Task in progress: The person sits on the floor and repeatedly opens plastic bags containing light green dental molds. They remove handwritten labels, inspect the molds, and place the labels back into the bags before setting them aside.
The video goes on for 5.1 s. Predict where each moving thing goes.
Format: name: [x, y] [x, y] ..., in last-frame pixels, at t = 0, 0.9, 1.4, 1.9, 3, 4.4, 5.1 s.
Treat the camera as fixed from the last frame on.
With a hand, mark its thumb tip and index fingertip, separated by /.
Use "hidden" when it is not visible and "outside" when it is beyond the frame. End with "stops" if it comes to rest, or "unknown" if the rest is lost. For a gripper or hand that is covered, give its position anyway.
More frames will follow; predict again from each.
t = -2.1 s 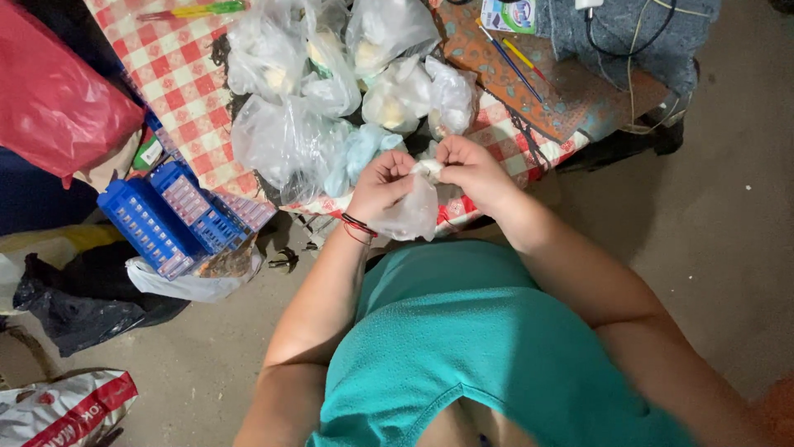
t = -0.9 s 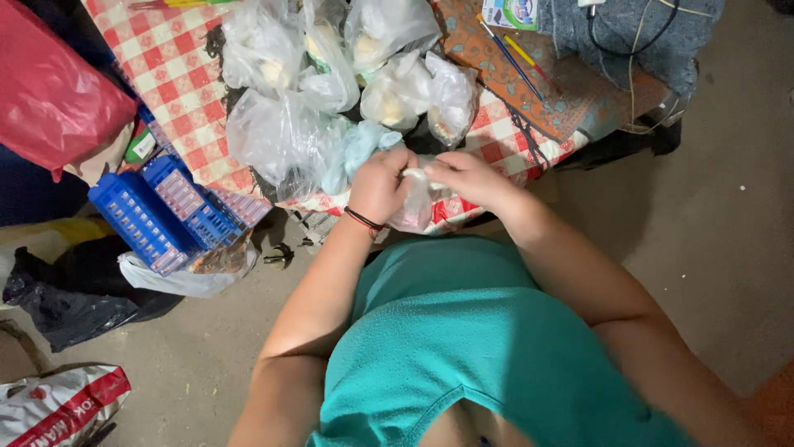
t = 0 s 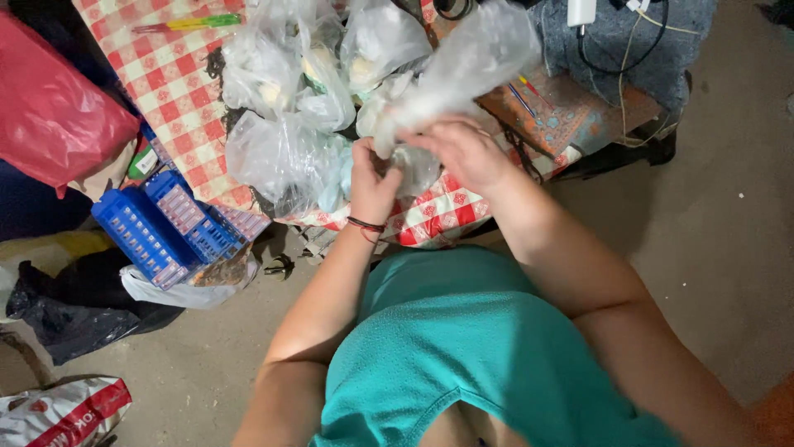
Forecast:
translucent plastic bag for green mold: [440, 99] [422, 126] [432, 120] [484, 80] [466, 190] [462, 174] [464, 175]
left hand: [397, 165]/[383, 149] [386, 168]/[383, 153] [388, 140]/[378, 140] [455, 154]/[464, 116] [441, 230]/[420, 230] [401, 233]/[409, 207] [422, 210]/[413, 142]
right hand: [432, 126]/[424, 120] [449, 157]/[441, 131] [478, 130]/[486, 122] [460, 154]/[467, 133] [446, 190]/[455, 189] [452, 192]/[463, 145] [458, 166]/[455, 156]

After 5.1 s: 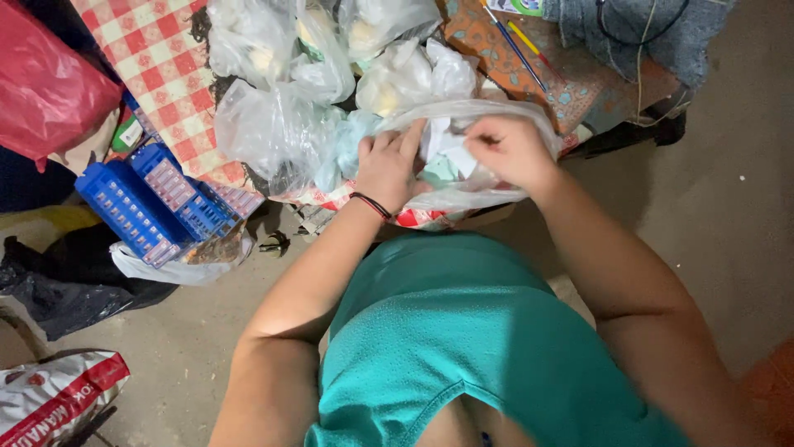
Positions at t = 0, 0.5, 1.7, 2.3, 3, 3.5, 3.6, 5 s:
translucent plastic bag for green mold: [471, 155] [463, 189] [469, 162] [460, 173] [474, 162] [461, 165] stops
white handwritten paper label: [452, 148] [460, 136] [492, 138] [494, 137] [491, 135] [499, 135] [500, 134] [500, 128]
light green dental mold: [439, 170] [439, 170] [439, 170] [439, 170] [446, 173] [412, 126] [414, 131] [446, 166]
left hand: [427, 192]/[419, 118] [414, 130]/[415, 124] [429, 170]/[429, 155] [437, 236]/[430, 235] [432, 165]/[444, 159] [410, 131]/[407, 121] [412, 135]/[412, 128] [444, 169]/[447, 150]
right hand: [467, 145]/[464, 135] [511, 143]/[511, 140] [524, 142]/[523, 144] [509, 135]/[520, 113] [516, 144]/[522, 138] [519, 137]/[525, 108] [517, 136]/[535, 112] [521, 149]/[542, 92]

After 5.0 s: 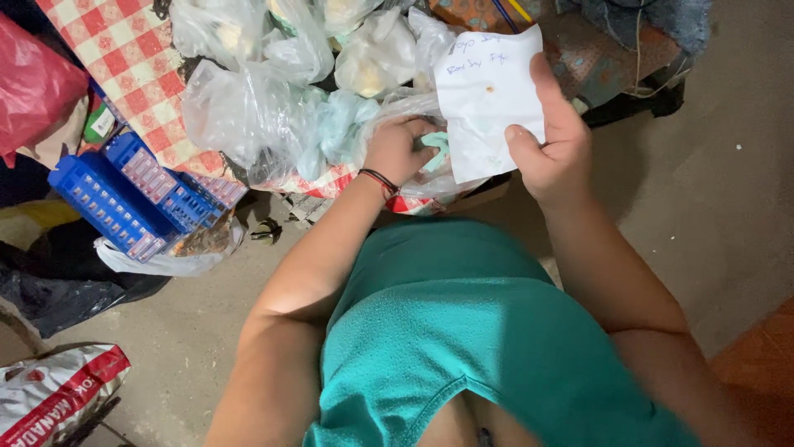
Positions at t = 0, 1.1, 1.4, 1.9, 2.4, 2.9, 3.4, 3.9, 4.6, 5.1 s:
translucent plastic bag for green mold: [424, 155] [424, 155] [424, 155] [424, 155] [424, 155] [472, 140] [460, 143] [457, 154] [424, 183] [402, 183]
white handwritten paper label: [490, 107] [528, 91] [534, 91] [545, 96] [501, 119] [478, 147] [498, 141] [470, 146] [426, 153] [432, 157]
light green dental mold: [434, 150] [413, 127] [415, 126] [429, 141] [428, 138] [429, 146] [429, 146] [429, 146] hidden hidden
left hand: [433, 151]/[436, 131] [329, 102]/[408, 93] [326, 102]/[407, 92] [420, 152]/[430, 125] [421, 162]/[425, 118] [406, 183]/[423, 133] [390, 186]/[390, 131] [396, 211]/[384, 176] [411, 202]/[412, 162] [388, 177]/[376, 172]
right hand: [513, 130]/[536, 65] [544, 121]/[579, 56] [548, 120]/[584, 55] [562, 123]/[595, 64] [525, 148]/[529, 109] [484, 156]/[494, 156] [517, 144]/[513, 142] [502, 161]/[468, 158] [436, 171]/[404, 128] [510, 139]/[497, 133]

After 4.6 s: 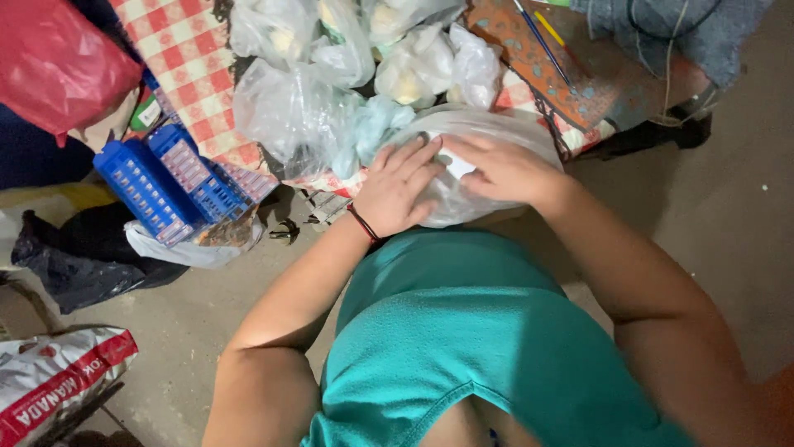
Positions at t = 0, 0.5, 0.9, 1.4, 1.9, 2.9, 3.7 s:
translucent plastic bag for green mold: [478, 164] [459, 164] [488, 160] [485, 167] [490, 166] [552, 58] [468, 118]
small knotted white plastic bag: [474, 68] [474, 68] [474, 68] [474, 68] [465, 66] [485, 18] [485, 18]
left hand: [439, 206]/[442, 168] [417, 182]/[406, 177] [406, 181]/[409, 161] [453, 160]/[450, 134] [458, 152]/[448, 132] [473, 111]/[484, 67] [377, 201]/[369, 178]
right hand: [463, 180]/[437, 136] [538, 154]/[525, 148] [540, 135]/[544, 127] [471, 174]/[459, 144] [451, 89]/[495, 51] [472, 152]/[483, 91] [494, 119]/[514, 90]

